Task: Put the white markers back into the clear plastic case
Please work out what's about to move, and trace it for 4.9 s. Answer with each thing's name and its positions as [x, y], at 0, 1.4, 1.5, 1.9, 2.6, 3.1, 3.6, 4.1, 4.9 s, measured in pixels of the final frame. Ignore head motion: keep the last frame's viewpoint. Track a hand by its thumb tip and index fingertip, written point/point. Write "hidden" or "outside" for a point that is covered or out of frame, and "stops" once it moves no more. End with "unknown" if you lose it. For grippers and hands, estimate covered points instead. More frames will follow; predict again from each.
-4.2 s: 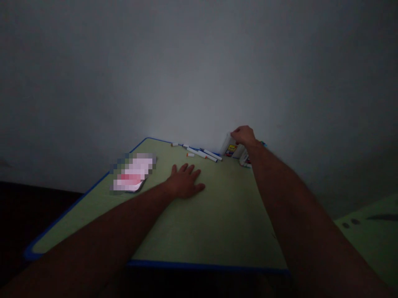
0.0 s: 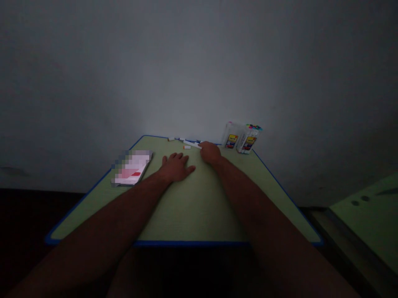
white marker with orange end: [193, 145] [210, 159] [209, 159] [214, 158] [214, 159] [212, 159] [216, 156] stops
white and orange marker cap: [187, 147] [187, 147] [187, 147] [187, 147] [186, 150] [190, 159] [188, 161] [187, 164] [187, 165]
left hand: [195, 167]/[189, 159] [193, 166]/[187, 157] [191, 165]/[186, 157] [183, 158]/[182, 156] [186, 151]/[185, 151] [191, 159]/[191, 160] [189, 159]/[189, 159] stops
right hand: [202, 149]/[197, 146] [218, 162]/[217, 162] [217, 163]/[216, 160] [218, 163]/[217, 162] [217, 164]/[217, 161] [218, 163]/[217, 162] [219, 162]/[219, 162] [215, 163]/[216, 161] [213, 164]/[216, 164]

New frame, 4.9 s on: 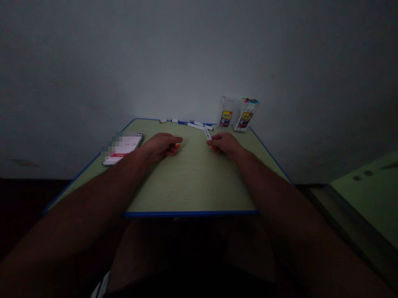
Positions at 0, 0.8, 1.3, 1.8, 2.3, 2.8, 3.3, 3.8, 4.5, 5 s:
white marker with orange end: [207, 134] [208, 136] [207, 137] [207, 137] [206, 137] [206, 136] [202, 139] [201, 141] stops

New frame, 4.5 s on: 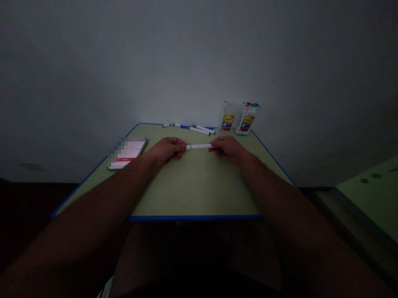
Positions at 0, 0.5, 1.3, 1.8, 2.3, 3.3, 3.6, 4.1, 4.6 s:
left hand: [186, 148]/[186, 147] [185, 148]/[185, 147] [183, 147]/[184, 147] [185, 148]/[183, 149] [190, 146]/[189, 152] [186, 145]/[184, 145] [186, 146]/[184, 146] [188, 145]/[187, 144] [194, 145]/[190, 143]
right hand: [211, 145]/[211, 146] [210, 145]/[210, 147] [205, 149]/[204, 142] [211, 144]/[209, 142] [212, 147]/[209, 145] [210, 145]/[209, 143] [210, 145]/[210, 143] [211, 143]/[210, 142] [205, 149]/[204, 145]

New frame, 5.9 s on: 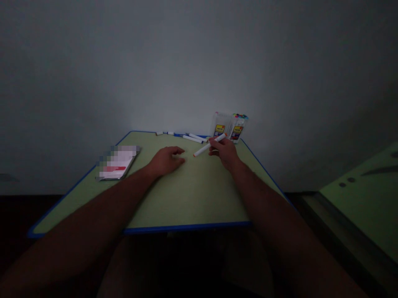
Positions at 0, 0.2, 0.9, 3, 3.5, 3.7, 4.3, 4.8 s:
white marker with orange end: [210, 146] [208, 146] [217, 130] [218, 125] stops
white and orange marker cap: [197, 154] [195, 155] [207, 138] hidden hidden hidden hidden hidden
right hand: [208, 140]/[211, 140] [210, 140]/[216, 138] [229, 117]/[235, 118] [219, 116]/[225, 111] [222, 115]/[225, 112] [222, 114]/[224, 112] [227, 122]/[224, 119] [229, 120]/[226, 119]

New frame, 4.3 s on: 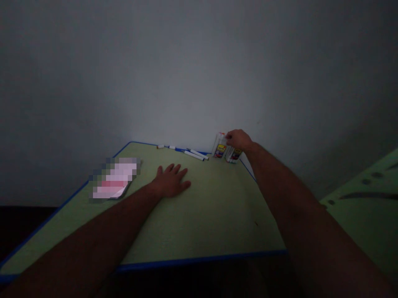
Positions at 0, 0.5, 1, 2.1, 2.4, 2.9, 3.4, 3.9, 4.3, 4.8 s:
white marker with dark end: [195, 156] [195, 156] [195, 156] [191, 155] [192, 157] [199, 166] [201, 168] [199, 169] [199, 170] [202, 169]
right hand: [228, 143]/[226, 139] [230, 141]/[228, 140] [229, 141]/[225, 134] [200, 162]/[196, 157] [200, 162]/[197, 159] [208, 172]/[206, 168] [212, 164]/[210, 169] [207, 172]/[205, 171] [208, 174]/[206, 170] [210, 172]/[208, 168]

